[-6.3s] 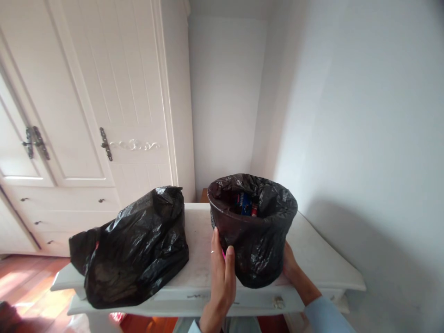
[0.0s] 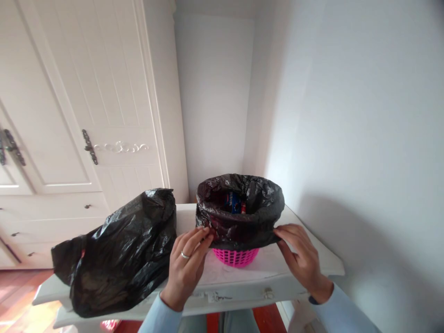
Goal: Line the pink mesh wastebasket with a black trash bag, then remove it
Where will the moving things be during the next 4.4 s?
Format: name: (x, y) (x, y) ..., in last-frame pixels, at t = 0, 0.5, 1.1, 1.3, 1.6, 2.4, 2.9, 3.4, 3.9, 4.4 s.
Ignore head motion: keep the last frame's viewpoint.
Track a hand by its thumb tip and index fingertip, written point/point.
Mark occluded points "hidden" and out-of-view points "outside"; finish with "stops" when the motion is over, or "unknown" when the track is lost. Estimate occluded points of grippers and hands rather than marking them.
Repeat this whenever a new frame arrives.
black trash bag: (239, 215) (239, 199) (227, 197) (233, 199) (231, 200) (226, 201) (227, 191) (227, 196) stops
left hand: (204, 246)/(213, 239) (208, 185)/(210, 187) (239, 221)/(235, 212) (240, 227)/(232, 218) (216, 226)/(215, 218) (215, 222)/(216, 216) (215, 225)/(217, 216) (218, 224)/(215, 215) (213, 220)/(213, 213) (204, 215)/(207, 210)
right hand: (280, 238)/(273, 233) (265, 182)/(261, 182) (254, 194)/(250, 187) (264, 227)/(266, 210) (259, 240)/(264, 228) (259, 224)/(253, 222) (244, 162)/(241, 165) (247, 159)/(250, 163) (259, 205)/(259, 211) (271, 204)/(265, 216)

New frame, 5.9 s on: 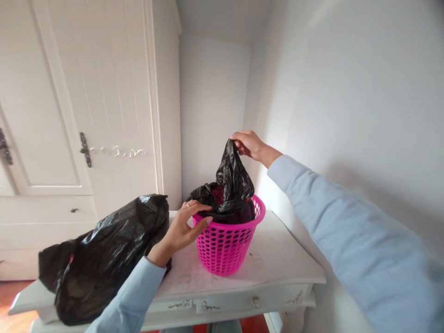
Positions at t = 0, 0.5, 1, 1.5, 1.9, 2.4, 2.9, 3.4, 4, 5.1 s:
black trash bag: (228, 192) (225, 181) (237, 183) (238, 188) (238, 189) (225, 190) (231, 192) (225, 200) (227, 201) (222, 202)
left hand: (210, 218)/(212, 210) (191, 190)/(192, 183) (208, 197)/(217, 196) (207, 208)/(217, 206) (204, 195)/(206, 197) (147, 180)/(149, 182) (197, 177)/(194, 177) (153, 190)/(158, 188) (177, 193)/(181, 187) (180, 161)/(194, 183)
right hand: (229, 138)/(237, 138) (236, 126)/(242, 124) (261, 136)/(267, 135) (277, 146)/(279, 148) (288, 157)/(291, 158) (295, 167)/(295, 166) (285, 175)/(273, 172) (282, 180)/(272, 182) (278, 187)/(265, 180) (250, 171)/(246, 180)

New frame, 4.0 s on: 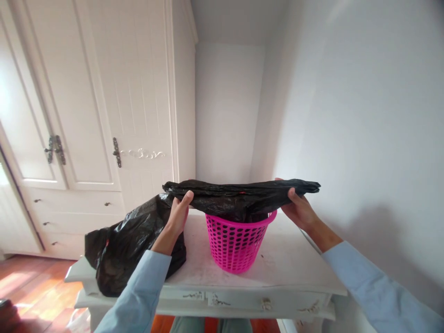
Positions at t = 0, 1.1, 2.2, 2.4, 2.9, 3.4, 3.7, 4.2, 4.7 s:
left hand: (191, 191)/(195, 185) (195, 162)/(207, 182) (235, 192)/(231, 195) (235, 200)/(236, 198) (233, 194)/(233, 193) (234, 194)/(231, 200) (237, 187)/(237, 197) (232, 187)/(229, 195) (232, 200)/(230, 197)
right hand: (289, 188)/(276, 181) (261, 171)/(257, 180) (234, 201)/(242, 208) (242, 186)/(240, 201) (237, 187)/(239, 198) (248, 184)/(238, 188) (245, 187)/(246, 192) (244, 193)/(241, 195) (243, 184)/(243, 188)

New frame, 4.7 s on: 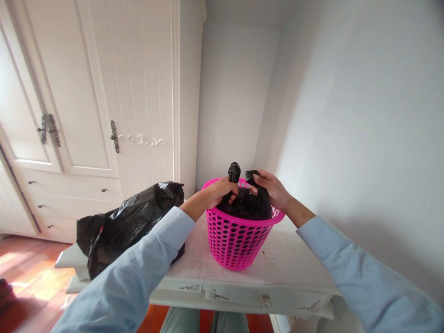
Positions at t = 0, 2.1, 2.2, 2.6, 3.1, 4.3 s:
left hand: (238, 193)/(236, 190) (241, 180)/(238, 195) (242, 181)/(236, 194) (242, 180)/(243, 186) (241, 182)/(245, 181) unknown
right hand: (252, 176)/(252, 181) (249, 176)/(246, 175) (251, 175)/(248, 174) (257, 174)/(256, 172) (254, 180)/(251, 176) (241, 190)/(246, 186)

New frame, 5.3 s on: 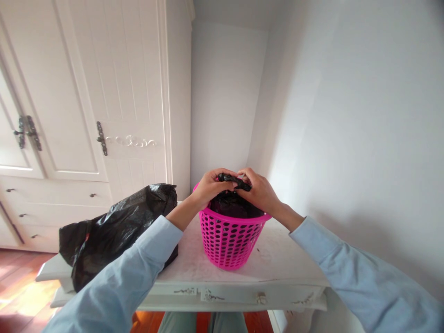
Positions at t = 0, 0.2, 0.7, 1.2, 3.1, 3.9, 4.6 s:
left hand: (238, 185)/(238, 177) (240, 188)/(237, 176) (241, 190)/(240, 179) (230, 184)/(232, 176) (196, 170)/(185, 170) (204, 169)/(196, 168) (226, 164)/(222, 156)
right hand: (236, 188)/(237, 176) (240, 186)/(239, 177) (245, 182)/(246, 165) (242, 184)/(236, 166) (274, 174)/(276, 178) (273, 169)/(271, 171) (230, 161)/(234, 163)

